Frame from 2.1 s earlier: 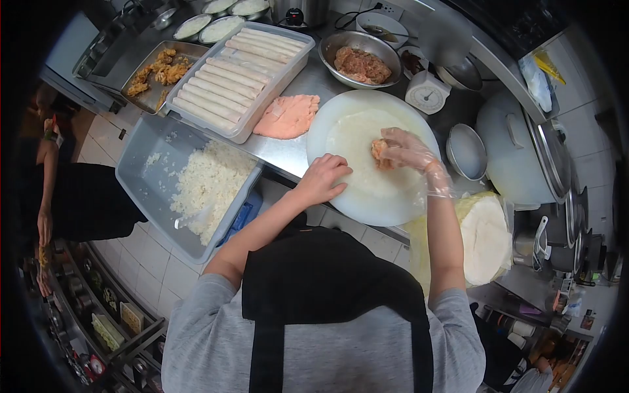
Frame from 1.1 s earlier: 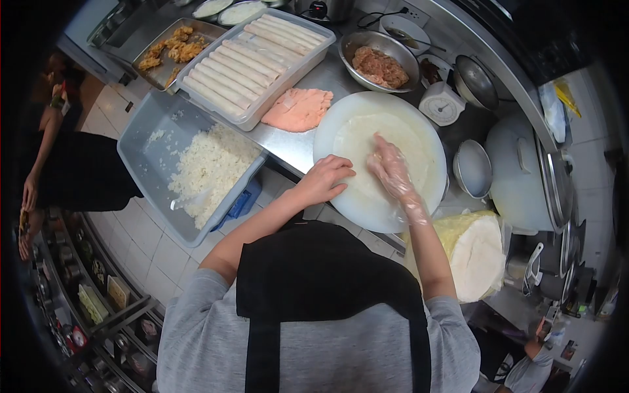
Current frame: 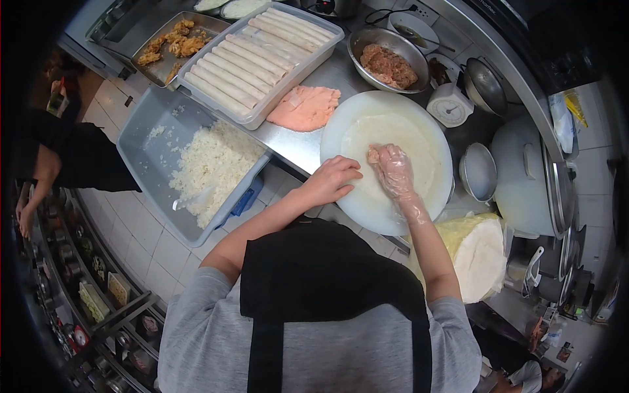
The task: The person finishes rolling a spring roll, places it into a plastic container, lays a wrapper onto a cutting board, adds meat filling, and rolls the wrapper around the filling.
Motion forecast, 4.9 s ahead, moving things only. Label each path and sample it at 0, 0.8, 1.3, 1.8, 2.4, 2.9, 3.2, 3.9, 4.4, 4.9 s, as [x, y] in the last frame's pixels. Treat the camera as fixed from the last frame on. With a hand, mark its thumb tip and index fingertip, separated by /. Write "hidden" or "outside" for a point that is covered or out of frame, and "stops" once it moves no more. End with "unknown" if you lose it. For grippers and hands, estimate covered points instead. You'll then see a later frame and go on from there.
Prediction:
portion of pink minced meat filling: [377, 157] [380, 157] [373, 152] [365, 150] [365, 149] [361, 146] [369, 151] stops
right hand: [370, 165]/[373, 144] [383, 171]/[391, 150] [369, 160]/[376, 141] [367, 168]/[367, 141] [364, 155]/[370, 145] [355, 154]/[362, 137] [373, 164]/[380, 147] [377, 166]/[387, 151] [376, 166]/[381, 153] [379, 171]/[388, 153]

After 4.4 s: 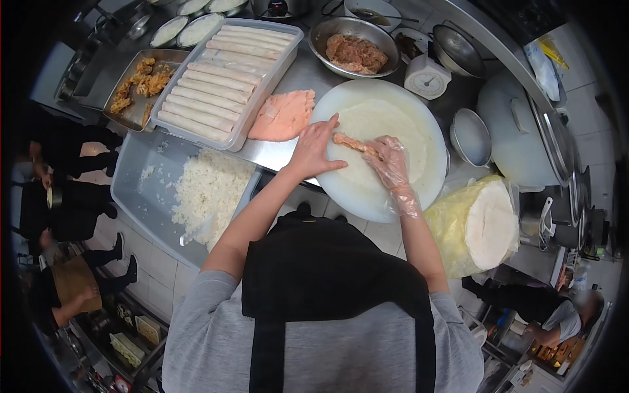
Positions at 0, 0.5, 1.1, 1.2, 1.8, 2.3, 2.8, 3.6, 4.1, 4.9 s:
portion of pink minced meat filling: [358, 145] [359, 146] [363, 148] [362, 148] [365, 148] [366, 149] [368, 150] [372, 152] [375, 153] [379, 154]
right hand: [366, 158]/[368, 143] [371, 161]/[375, 141] [375, 161]/[377, 148] [378, 159]/[379, 147] [381, 165]/[384, 147] [392, 164]/[396, 147] [387, 164]/[389, 151] [397, 169]/[398, 154] [406, 169]/[408, 154] [409, 179]/[413, 158]

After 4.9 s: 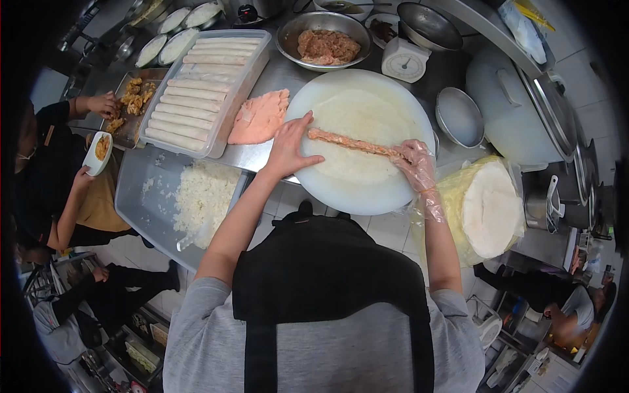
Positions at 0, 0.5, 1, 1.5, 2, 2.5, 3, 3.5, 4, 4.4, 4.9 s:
thin pale spring roll wrapper: [361, 137] [361, 137] [361, 137] [361, 137] [361, 137] [361, 137] [359, 136] [362, 128] stops
left hand: [320, 160]/[311, 113] [321, 160]/[309, 112] [319, 160]/[306, 111] [320, 160]/[301, 107] [319, 159]/[303, 108] [338, 181]/[342, 169] [340, 179]/[341, 170] [353, 139]/[350, 134] [346, 147]/[355, 124] [340, 140]/[344, 126] [348, 142]/[347, 126]
right hand: [392, 168]/[395, 145] [344, 150]/[344, 138] [325, 144]/[327, 134] [309, 139]/[313, 131] [380, 157]/[388, 146] [390, 164]/[397, 142] [390, 160]/[393, 149] [386, 170]/[397, 139] [398, 126]/[403, 118] [363, 142]/[367, 131] [363, 112]/[372, 105]

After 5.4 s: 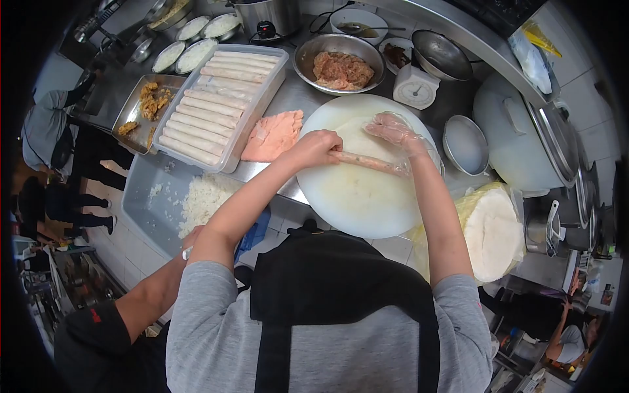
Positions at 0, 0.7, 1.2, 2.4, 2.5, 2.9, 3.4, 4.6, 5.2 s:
left hand: [335, 163]/[336, 151] [368, 172]/[370, 159] [394, 181]/[393, 166] [342, 168]/[342, 153] [337, 167]/[337, 154] [344, 169]/[343, 157] [356, 173]/[355, 161] [355, 168]/[364, 143] [361, 154]/[374, 143]
right hand: [364, 130]/[375, 123] [373, 128]/[377, 120] [383, 130]/[382, 125] [436, 150]/[408, 146] [437, 149]/[407, 147] [384, 181]/[385, 170] [366, 173]/[375, 165] [395, 165]/[394, 155] [386, 156]/[387, 146]

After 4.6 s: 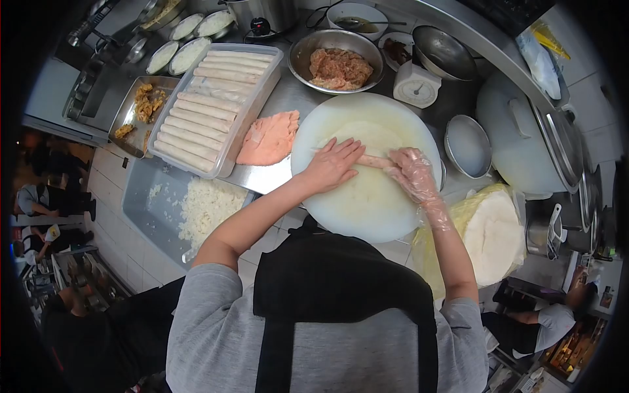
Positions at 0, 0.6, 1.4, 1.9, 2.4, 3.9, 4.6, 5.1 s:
thin pale spring roll wrapper: [368, 155] [369, 147] [360, 173] [360, 174] [360, 174] [358, 175] stops
left hand: [352, 171]/[362, 146] [359, 157]/[372, 145] [363, 204]/[368, 173] [359, 211]/[360, 176] stops
right hand: [394, 169]/[393, 159] [385, 159]/[386, 149] [463, 149]/[472, 146] [443, 152]/[459, 155] [398, 177]/[410, 169] [362, 151]/[374, 147] [329, 158]/[342, 139] [371, 153]/[385, 145]

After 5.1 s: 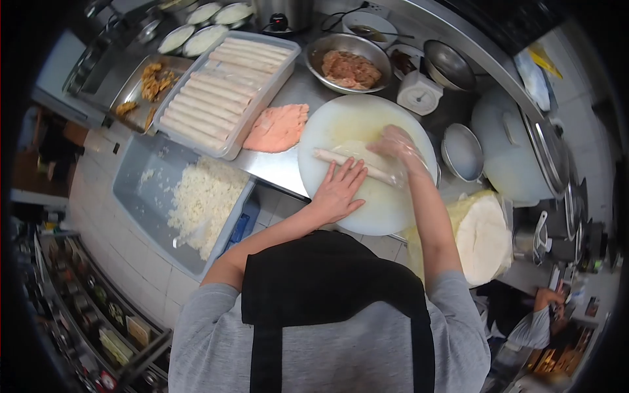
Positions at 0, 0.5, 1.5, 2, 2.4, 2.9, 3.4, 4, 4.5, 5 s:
thin pale spring roll wrapper: [360, 166] [368, 162] [364, 176] [366, 162] [424, 151] [414, 165] [413, 165] [411, 175] [425, 158] [415, 141]
left hand: [361, 201]/[365, 169] [354, 167]/[366, 159] [353, 181]/[364, 172] [394, 170]/[397, 156] [433, 168]/[430, 154] [447, 162]/[449, 157] [449, 164]/[443, 161] [443, 185]/[441, 178] [455, 168]/[465, 123] [435, 158]/[423, 155]
right hand: [374, 150]/[387, 145] [387, 169]/[390, 163] [374, 176]/[381, 178] [436, 177]/[438, 175] [444, 191]/[453, 178] [425, 168]/[441, 144] [443, 175]/[439, 147] [442, 186]/[438, 157] [399, 173]/[394, 161] [414, 180]/[427, 149]

